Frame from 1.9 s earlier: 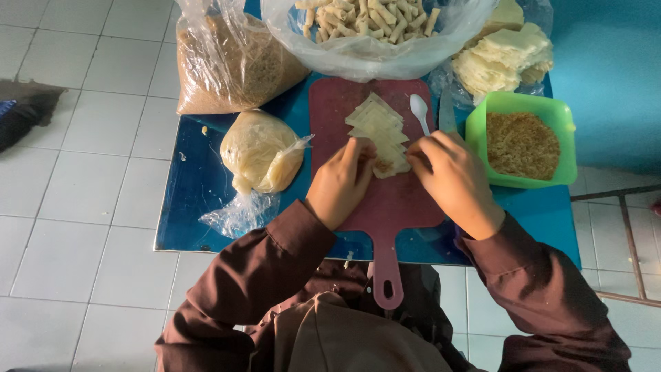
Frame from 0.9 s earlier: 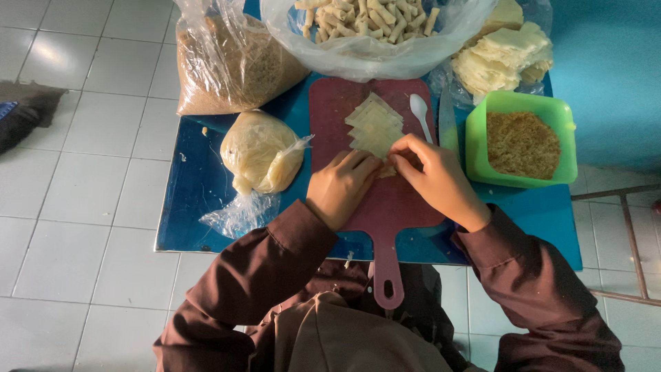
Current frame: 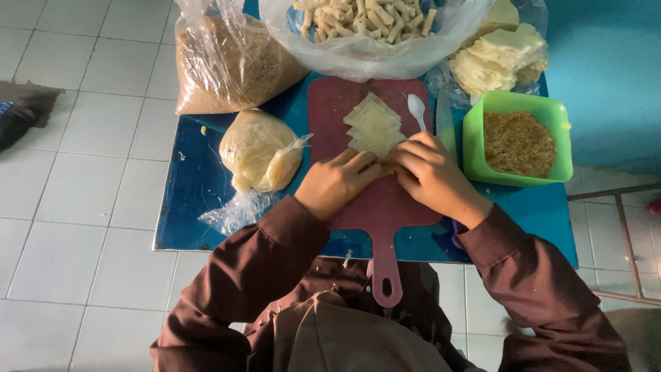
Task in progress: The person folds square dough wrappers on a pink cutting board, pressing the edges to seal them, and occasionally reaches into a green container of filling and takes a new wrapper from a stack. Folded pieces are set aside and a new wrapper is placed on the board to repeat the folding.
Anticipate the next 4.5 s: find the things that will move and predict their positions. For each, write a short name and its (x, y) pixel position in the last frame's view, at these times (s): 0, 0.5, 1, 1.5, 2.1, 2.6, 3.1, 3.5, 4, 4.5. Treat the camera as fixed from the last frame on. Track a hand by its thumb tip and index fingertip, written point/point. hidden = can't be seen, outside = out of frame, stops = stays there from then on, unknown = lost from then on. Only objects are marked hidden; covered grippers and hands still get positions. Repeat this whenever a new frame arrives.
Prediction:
square dough wrapper: (384, 165) (380, 162) (378, 163) (378, 156) (379, 155) (385, 145) (392, 112) hidden hidden hidden
left hand: (367, 177)/(385, 166) (377, 165)/(371, 156) (376, 168)/(371, 158) (371, 156)/(369, 148) (368, 158)/(369, 152) (364, 158)/(370, 123) (365, 156)/(353, 106) (365, 157)/(356, 144) (367, 157)/(361, 150) (365, 153)/(356, 142)
right hand: (397, 173)/(386, 162) (387, 162)/(386, 154) (387, 168)/(384, 158) (392, 160)/(388, 151) (388, 159)/(387, 150) (392, 153)/(383, 143) (400, 120)/(403, 110) (448, 25)/(457, 7) (511, 138)/(511, 137) (505, 142)/(502, 135)

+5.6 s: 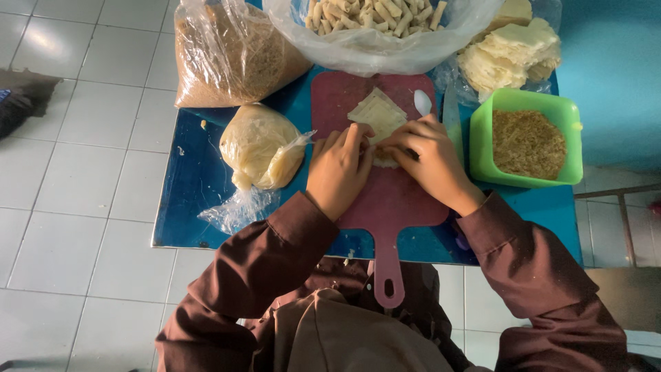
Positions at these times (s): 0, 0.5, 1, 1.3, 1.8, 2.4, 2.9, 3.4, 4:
left hand: (372, 149)/(369, 135) (378, 149)/(378, 137) (384, 155)/(386, 144) (386, 155)/(386, 135) (378, 155)/(379, 138) (380, 151)/(375, 142) (378, 145)/(374, 135) (376, 157)/(374, 142) (371, 149)/(370, 141)
right hand: (389, 151)/(384, 143) (411, 150)/(411, 144) (405, 155)/(412, 145) (399, 148)/(401, 138) (395, 159)/(389, 151) (387, 168)/(390, 152) (386, 149)/(389, 139) (388, 156)/(389, 148) (391, 150)/(391, 140)

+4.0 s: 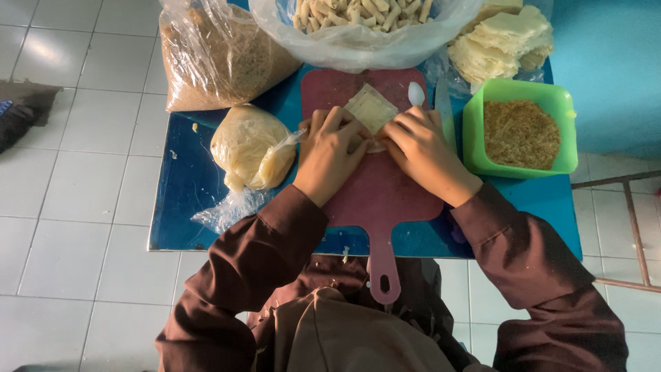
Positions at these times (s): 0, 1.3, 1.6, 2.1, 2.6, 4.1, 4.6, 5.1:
square dough wrapper: (375, 141) (374, 136) (375, 130) (378, 123) (401, 101) hidden hidden hidden
left hand: (366, 145)/(365, 137) (369, 142)/(366, 131) (363, 141)/(367, 128) (360, 144)/(355, 101) (367, 145)/(355, 129) (363, 136)/(352, 125) (359, 135)/(351, 124) (359, 133)/(349, 119)
right hand: (387, 145)/(386, 136) (381, 142)/(382, 132) (382, 136)/(383, 128) (385, 133)/(378, 123) (412, 105)/(416, 91) (494, 99)/(496, 97) (371, 139)/(371, 132) (371, 129)/(366, 124)

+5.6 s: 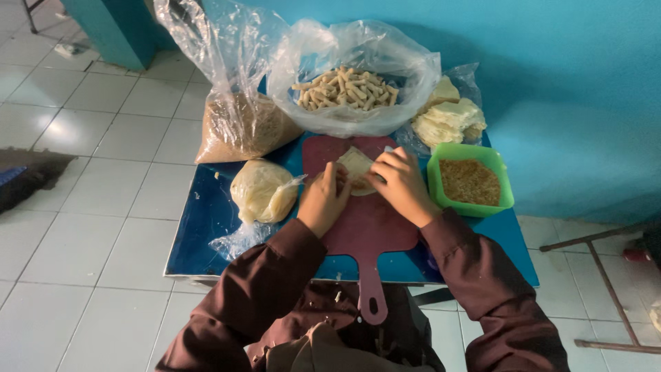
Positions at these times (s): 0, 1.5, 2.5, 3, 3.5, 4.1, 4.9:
left hand: (353, 178)/(346, 168) (354, 197)/(358, 185) (354, 181)/(352, 176) (354, 186)/(353, 178) (357, 188)/(354, 179) (354, 181)/(351, 176) (354, 181)/(352, 174)
right hand: (365, 176)/(369, 172) (371, 191)/(365, 184) (357, 182)/(357, 176) (360, 187)/(357, 181) (362, 189)/(361, 181) (361, 184)/(361, 176) (361, 184)/(361, 174)

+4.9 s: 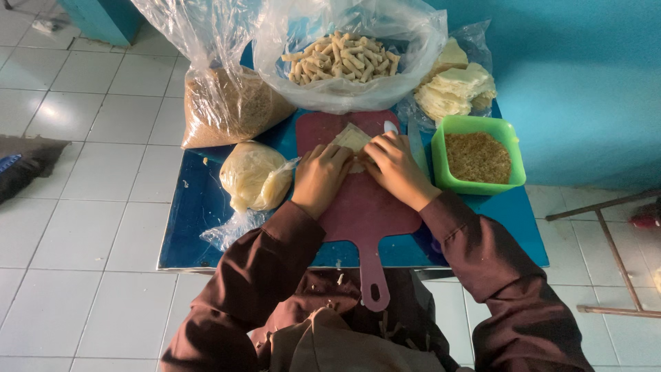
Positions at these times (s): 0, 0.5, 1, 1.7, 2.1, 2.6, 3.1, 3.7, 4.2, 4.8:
square dough wrapper: (357, 158) (358, 156) (356, 156) (353, 152) (358, 151) (361, 147) (371, 129) hidden hidden hidden
left hand: (354, 159)/(351, 152) (352, 159)/(348, 156) (352, 159)/(349, 154) (346, 160)/(348, 146) (344, 171)/(350, 155) (346, 184)/(358, 166) (350, 183)/(361, 167) (345, 185)/(356, 167) (341, 179)/(350, 160) (347, 169)/(333, 164)
right hand: (361, 162)/(361, 152) (358, 161)/(356, 147) (355, 161)/(357, 153) (361, 156)/(358, 149) (365, 158)/(360, 152) (360, 153)/(355, 143) (371, 128)/(370, 124) (465, 115)/(464, 112) (467, 167)/(470, 165) (455, 140)/(458, 139)

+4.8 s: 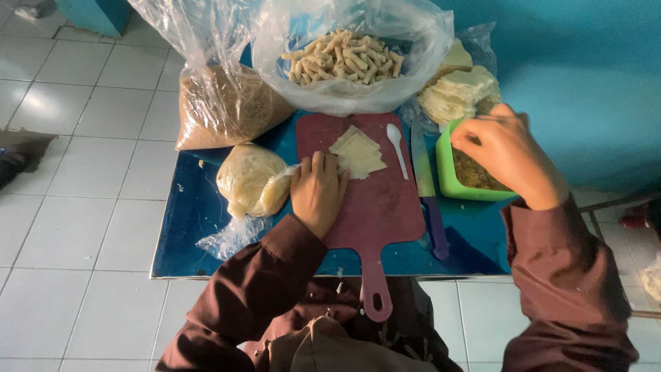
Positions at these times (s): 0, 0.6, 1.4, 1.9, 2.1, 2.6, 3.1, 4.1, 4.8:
left hand: (346, 171)/(332, 166) (343, 170)/(335, 168) (348, 165)/(349, 157) (349, 167)/(350, 156) (354, 167)/(351, 159) (355, 169)/(354, 164) (355, 171)/(356, 164) (356, 174)/(356, 163) (353, 161)/(352, 152)
right hand: (456, 143)/(459, 142) (355, 168)/(355, 161) (372, 156)/(370, 150) (378, 170)/(387, 162) (378, 168)/(383, 160) (378, 165)/(385, 160) (367, 155)/(369, 152) (368, 169)/(363, 164) (363, 162)/(364, 155)

